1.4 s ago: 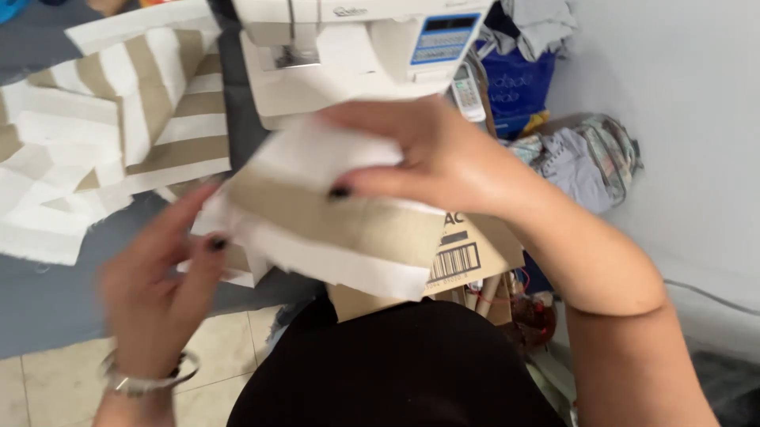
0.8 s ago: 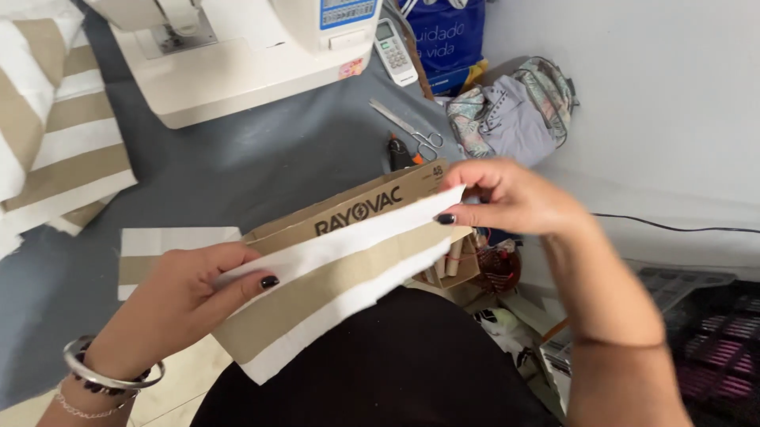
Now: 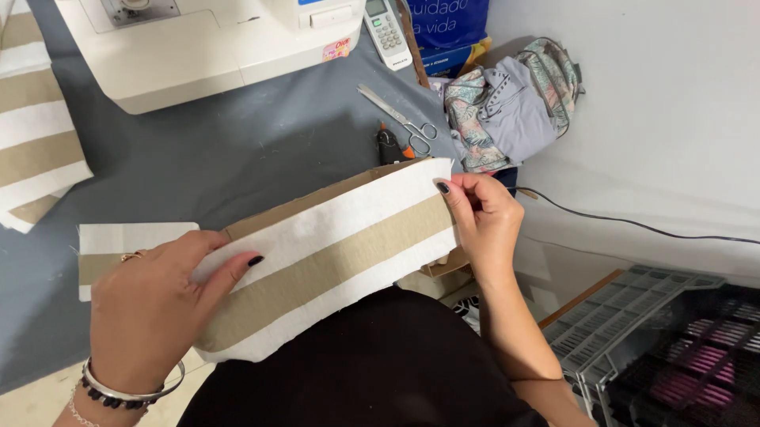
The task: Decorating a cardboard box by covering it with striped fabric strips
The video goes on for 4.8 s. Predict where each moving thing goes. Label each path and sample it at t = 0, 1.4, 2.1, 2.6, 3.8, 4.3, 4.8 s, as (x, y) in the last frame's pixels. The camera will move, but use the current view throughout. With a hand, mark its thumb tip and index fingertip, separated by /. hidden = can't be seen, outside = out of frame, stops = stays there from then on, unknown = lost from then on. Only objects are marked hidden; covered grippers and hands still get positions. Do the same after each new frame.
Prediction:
open cardboard box: (321, 208) (289, 194) (203, 238) (187, 254) (313, 244) (330, 237) (330, 233)
wide white fabric strip with beige centre stripe: (338, 259) (319, 258) (298, 265) (291, 273) (341, 238) (355, 231) (350, 262)
left hand: (246, 254)/(218, 255) (245, 244)/(202, 257) (199, 230)/(210, 225) (206, 242)/(213, 237) (273, 215)/(267, 210) (264, 233)/(248, 234) (246, 229)/(239, 201)
right hand: (447, 184)/(450, 183) (341, 270)/(352, 174) (406, 187)/(428, 129) (402, 190)/(421, 134) (483, 158)/(482, 121) (494, 150)/(494, 118) (490, 160)/(488, 116)

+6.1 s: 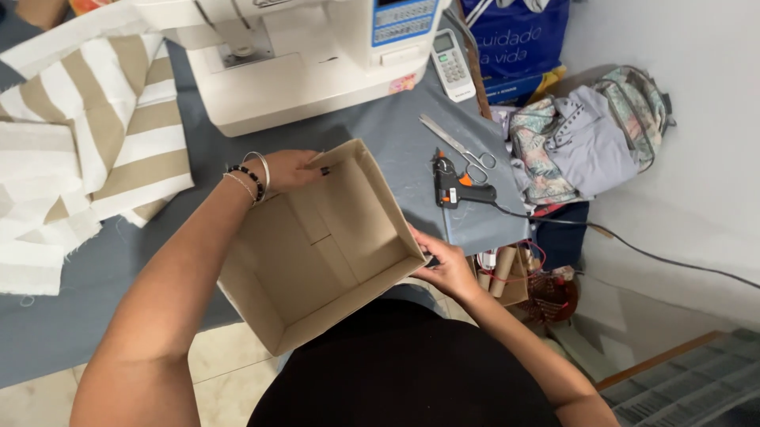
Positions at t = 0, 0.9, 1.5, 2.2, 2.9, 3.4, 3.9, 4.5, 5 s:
open cardboard box: (321, 247) (297, 243) (304, 235) (296, 227) (266, 241) stops
wide white fabric strip with beige centre stripe: hidden (210, 210) (156, 244) (93, 230) outside stops
narrow white and beige fabric strip: (36, 190) (36, 190) (36, 190) (36, 190) (46, 171) outside outside (108, 153) outside
left hand: (325, 178)/(327, 165) (313, 163)/(311, 155) (315, 156)/(318, 154) (301, 145)/(314, 125) outside outside outside outside outside
right hand: (399, 269)/(407, 226) (398, 278)/(396, 238) (398, 264)/(399, 225) (391, 268)/(388, 226) (369, 217)/(387, 186) outside outside (263, 55)/(228, 42) outside

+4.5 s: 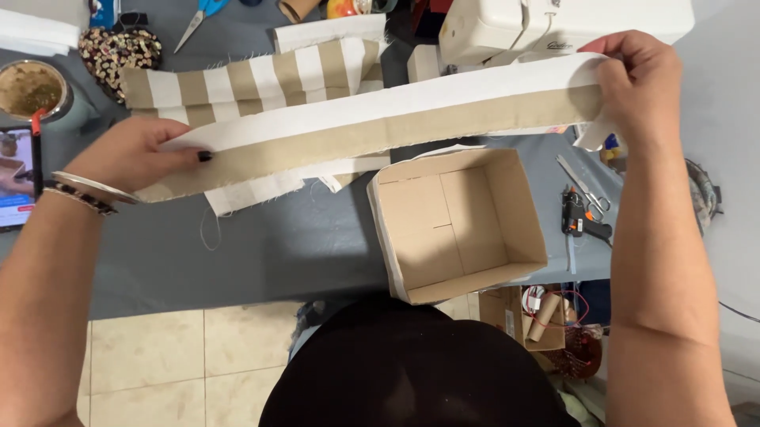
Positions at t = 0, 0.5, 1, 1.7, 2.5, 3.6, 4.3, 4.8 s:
narrow white and beige fabric strip: (392, 121) (324, 56) (140, 258) (223, 245) (87, 168) hidden hidden hidden
wide white fabric strip with beige centre stripe: hidden hidden (334, 112) (317, 130) outside (571, 361) (485, 295) (481, 297)
left hand: (200, 157)/(201, 163) (28, 87)/(24, 93) (139, 251)/(123, 228) (226, 285)/(195, 245) outside/(303, 65) unknown
right hand: (617, 76)/(585, 62) (652, 22)/(638, 5) (311, 249)/(289, 228) (313, 65)/(317, 65) outside (693, 331)/(699, 323) (557, 269)/(559, 267) (553, 265)/(557, 262)

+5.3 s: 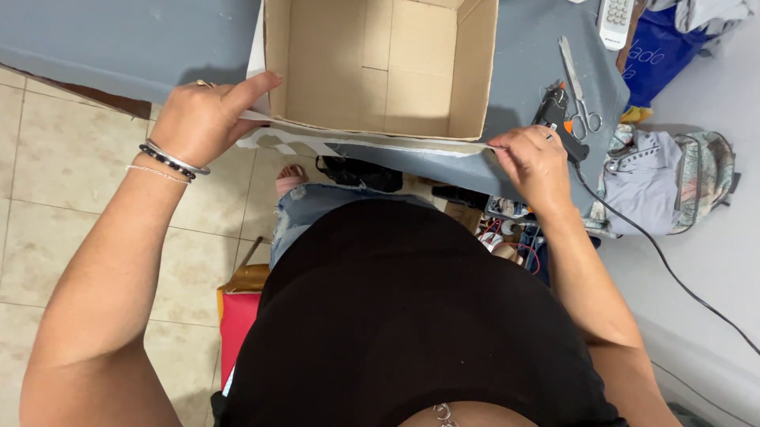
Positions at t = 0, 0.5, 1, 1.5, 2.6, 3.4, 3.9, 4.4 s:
wide white fabric strip with beige centre stripe: (370, 144) (373, 141) (375, 137) (375, 136) outside outside outside outside
left hand: (254, 118)/(271, 79) (264, 115)/(269, 82) (261, 114)/(270, 84) (261, 114)/(269, 85) outside outside outside outside
right hand: (492, 147)/(494, 144) (494, 141)/(494, 139) (501, 133)/(493, 128) (502, 132)/(495, 128) outside outside outside outside

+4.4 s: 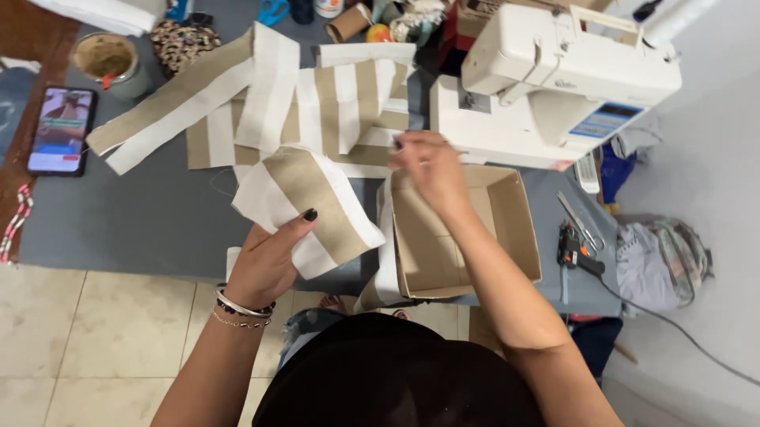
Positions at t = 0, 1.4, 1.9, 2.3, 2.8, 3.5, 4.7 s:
wide white fabric strip with beige centre stripe: (311, 208) (333, 237) (333, 241) (349, 246) (342, 241) (345, 238) (342, 222)
left hand: (308, 215)/(320, 192) (319, 219)/(322, 195) (324, 227)/(323, 205) (339, 241)/(351, 220) (332, 228)/(339, 212) (340, 231)/(336, 212) (341, 223)/(342, 211)
right hand: (406, 149)/(400, 163) (345, 217)/(348, 194) (389, 170)/(382, 192) (348, 217)/(344, 213) (360, 219)/(346, 191) (354, 222)/(347, 197) (401, 161)/(397, 167)

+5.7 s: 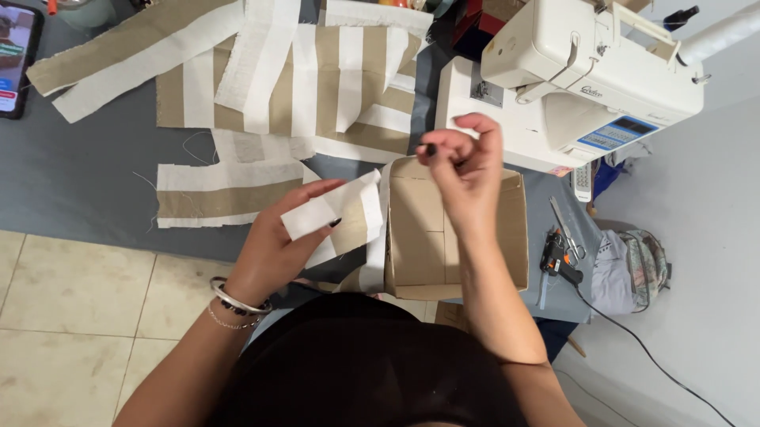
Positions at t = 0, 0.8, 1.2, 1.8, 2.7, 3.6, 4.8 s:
wide white fabric strip with beige centre stripe: (344, 219) (347, 214) (353, 211) (349, 213) (330, 213) (337, 200) (332, 197)
left hand: (338, 215)/(336, 180) (331, 198)/(346, 175) (327, 205)/(345, 190) (326, 207)/(347, 192) (287, 205)/(315, 182) (320, 216)/(340, 206) (312, 194)/(341, 186)
right hand: (420, 153)/(446, 122) (368, 206)/(374, 176) (383, 188)/(383, 180) (373, 204)/(389, 185) (374, 240)/(369, 220) (382, 189)/(386, 188) (376, 223)/(374, 217)

